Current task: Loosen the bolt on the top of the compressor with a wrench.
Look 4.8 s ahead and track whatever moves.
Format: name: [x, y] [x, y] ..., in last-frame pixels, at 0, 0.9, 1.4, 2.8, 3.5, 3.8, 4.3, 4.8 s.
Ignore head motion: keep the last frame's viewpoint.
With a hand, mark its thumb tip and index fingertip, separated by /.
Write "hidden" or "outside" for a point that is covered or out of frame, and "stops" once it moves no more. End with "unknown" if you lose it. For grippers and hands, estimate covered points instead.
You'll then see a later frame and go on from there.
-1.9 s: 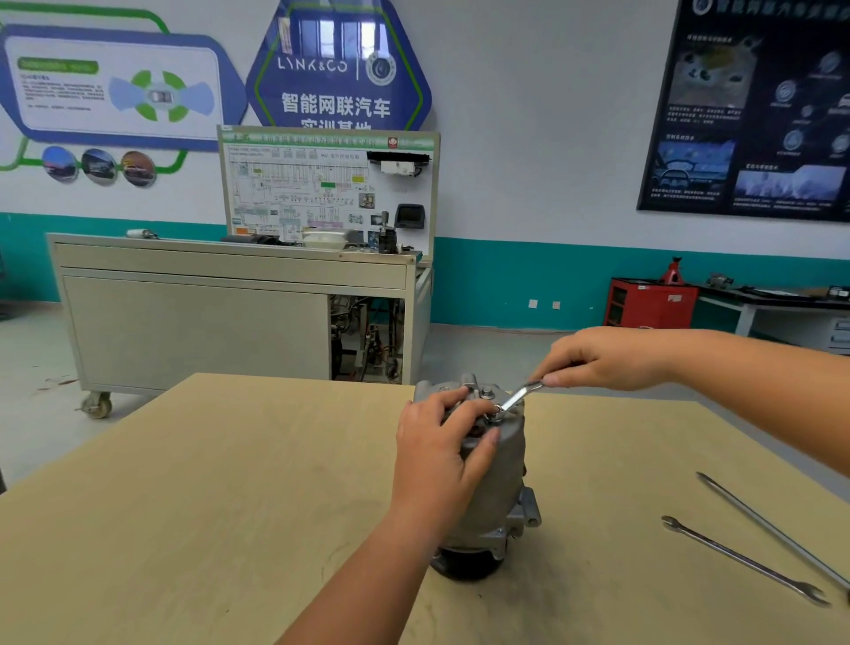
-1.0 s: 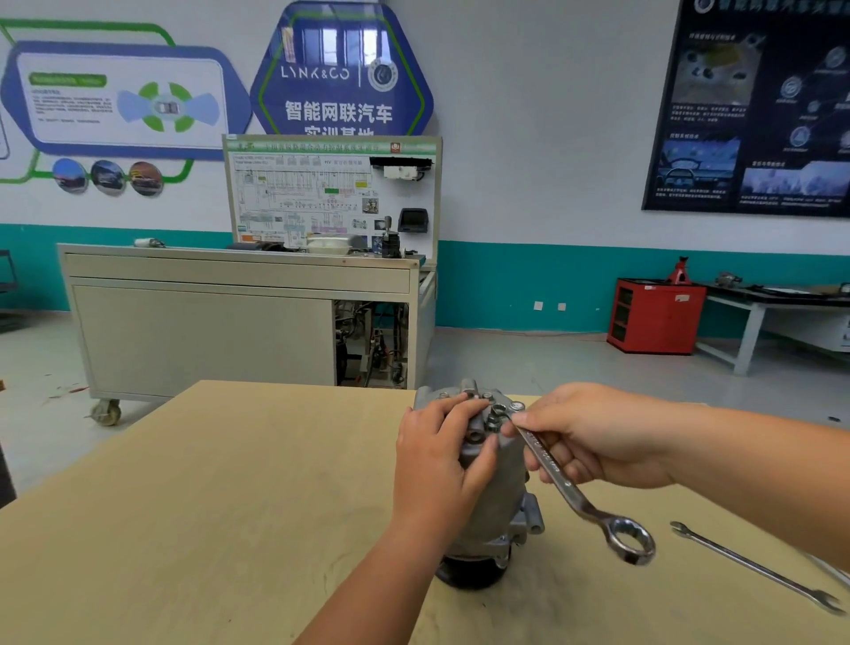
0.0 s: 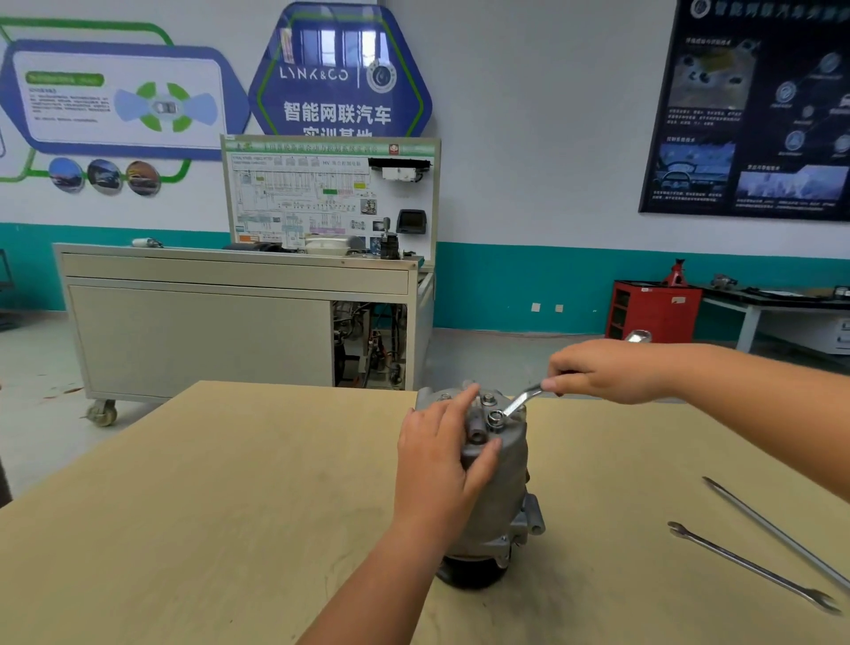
offset double ring wrench: [571, 374] [546, 488] [615, 469] [594, 407] [555, 496] [574, 493] [593, 405] [598, 420]
left hand: [500, 434]/[480, 392] [509, 451]/[475, 398] [508, 451]/[476, 394] [507, 455]/[488, 406] [513, 451]/[478, 402] [511, 451]/[484, 403] [507, 455]/[489, 410] [510, 453]/[480, 396]
right hand: [535, 384]/[557, 398] [504, 409]/[498, 437] [514, 411]/[533, 448] [523, 404]/[562, 424] [502, 422]/[502, 442] [499, 419]/[502, 449] [519, 410]/[551, 432] [542, 366]/[548, 392]

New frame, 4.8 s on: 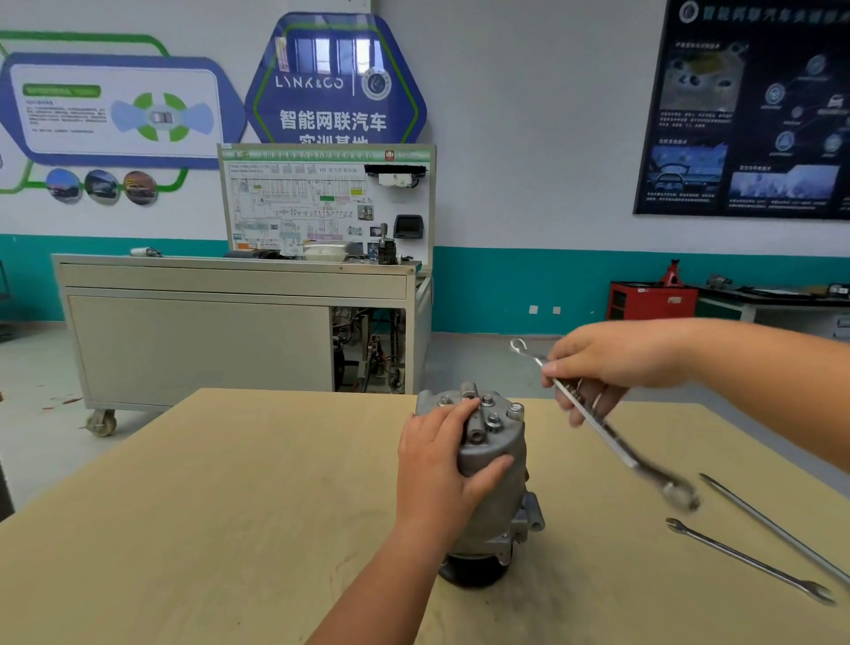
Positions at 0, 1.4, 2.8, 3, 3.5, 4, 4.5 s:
offset double ring wrench: [594, 419] [607, 398] [569, 486] [558, 473] [566, 479] [573, 487] [575, 490]
left hand: [510, 453]/[479, 398] [509, 455]/[473, 383] [509, 455]/[480, 409] [510, 453]/[481, 412] [517, 452]/[478, 417] [516, 451]/[491, 407] [524, 448]/[493, 407]
right hand: [539, 367]/[545, 392] [536, 367]/[555, 394] [504, 418]/[505, 437] [498, 411]/[499, 434] [499, 414]/[504, 442] [499, 415]/[504, 445] [524, 476]/[510, 445]

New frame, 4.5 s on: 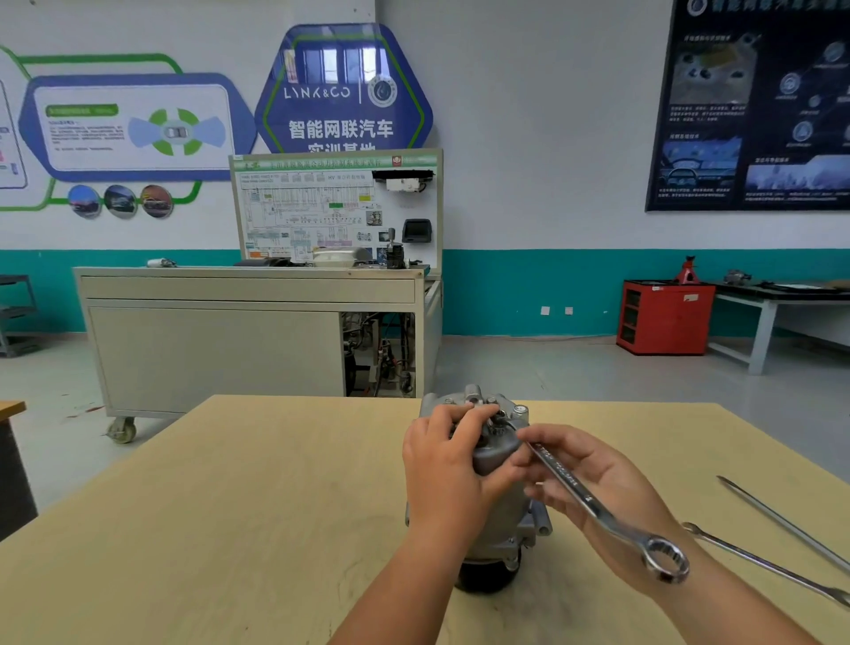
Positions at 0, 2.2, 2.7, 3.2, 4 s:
offset double ring wrench: [579, 492] hidden [431, 376] [468, 340] [562, 378]
left hand: [527, 450]/[497, 409] [507, 464]/[465, 419] [502, 461]/[461, 417] [505, 462]/[464, 421] [507, 465]/[466, 413]

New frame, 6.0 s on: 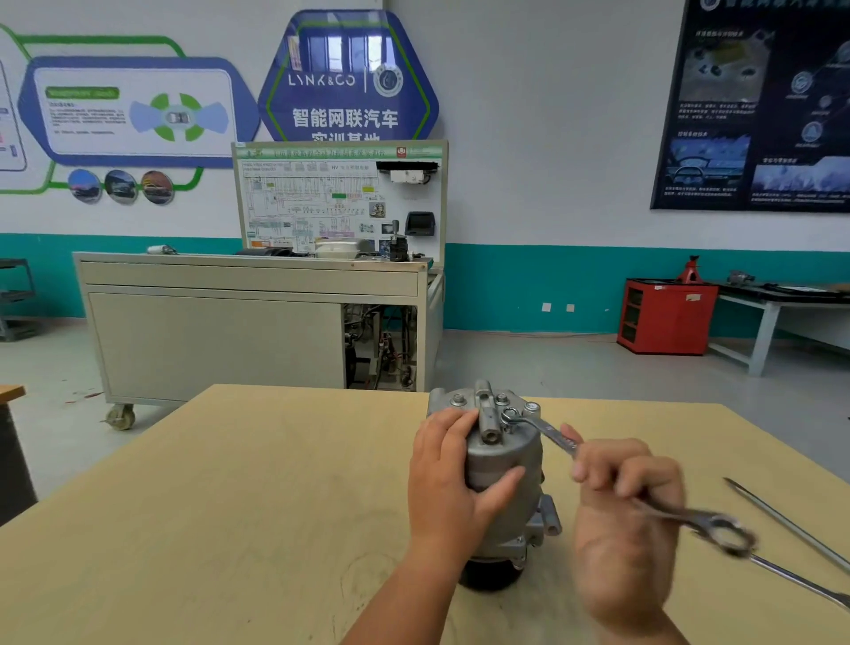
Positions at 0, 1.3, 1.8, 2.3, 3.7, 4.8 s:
offset double ring wrench: [611, 476] [401, 413] [469, 385] [519, 366] [575, 374] [402, 425]
left hand: [522, 468]/[479, 412] [518, 455]/[475, 411] [516, 461]/[476, 407] [518, 462]/[475, 408] [516, 462]/[474, 413] [513, 461]/[463, 422]
right hand: [629, 485]/[606, 485] [353, 427]/[366, 414] unknown

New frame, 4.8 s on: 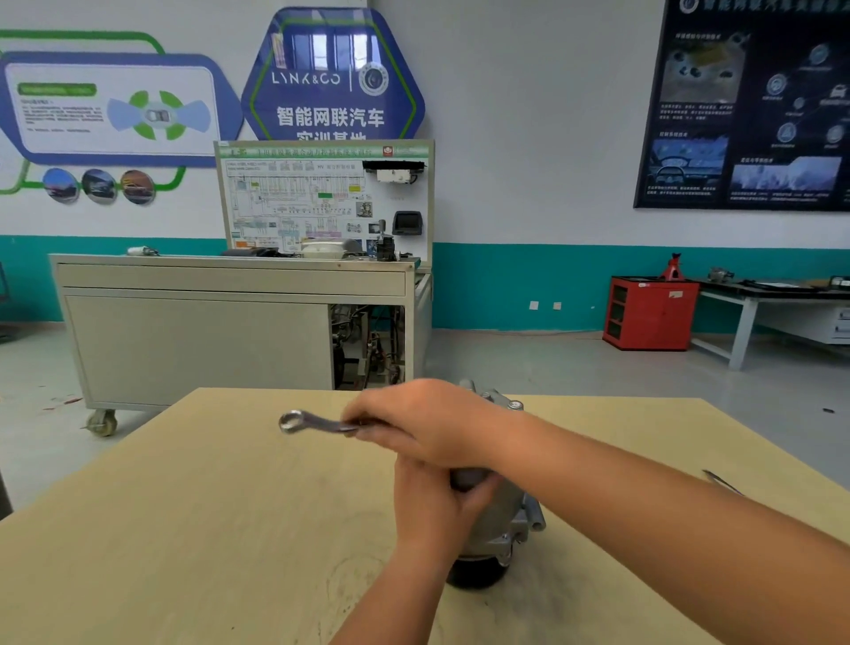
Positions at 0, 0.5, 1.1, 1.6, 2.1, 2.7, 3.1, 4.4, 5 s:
offset double ring wrench: [385, 426] [618, 456] [466, 366] [387, 430] [617, 414] [438, 374] [391, 391] [601, 406] [644, 545]
grey metal compressor: [477, 488] [476, 485] [477, 488] [481, 490] [477, 486] [478, 486] [478, 489] [469, 483] [451, 485]
left hand: [496, 459]/[448, 421] [502, 458]/[463, 408] [501, 460]/[461, 411] [494, 470]/[456, 423] [500, 460]/[461, 411] [500, 458]/[459, 411] [500, 458]/[462, 414] [516, 486]/[495, 415] outside
right hand: [356, 423]/[341, 412] [628, 450]/[592, 448] [441, 352]/[453, 365] [366, 431]/[370, 425] [619, 383]/[600, 390] [401, 361]/[410, 372] [373, 388]/[369, 401] [574, 390]/[566, 385] [630, 532]/[635, 523]

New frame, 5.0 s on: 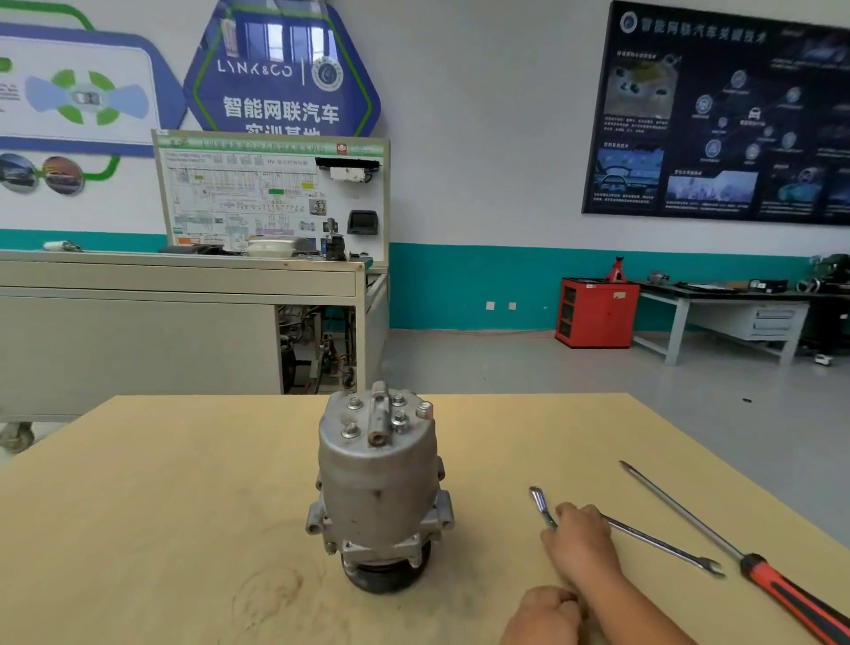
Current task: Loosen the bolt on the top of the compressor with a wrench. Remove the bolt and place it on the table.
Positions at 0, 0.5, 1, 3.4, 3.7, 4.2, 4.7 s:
offset double ring wrench: [560, 536] hidden hidden [559, 466] [504, 409] [547, 398] [507, 383]
metal bolt: [400, 420] [404, 421] [384, 377] [83, 583] stops
left hand: outside [389, 393]/[394, 378] [386, 366]/[391, 362] [544, 571]/[573, 547] [429, 475]/[441, 446] [391, 410]/[372, 364] [394, 416]/[386, 374]
right hand: [548, 524]/[554, 515] [406, 422]/[404, 411] [384, 383]/[383, 375] [545, 463]/[534, 450] [530, 385]/[517, 383] [484, 368]/[456, 380] [467, 373]/[438, 375]

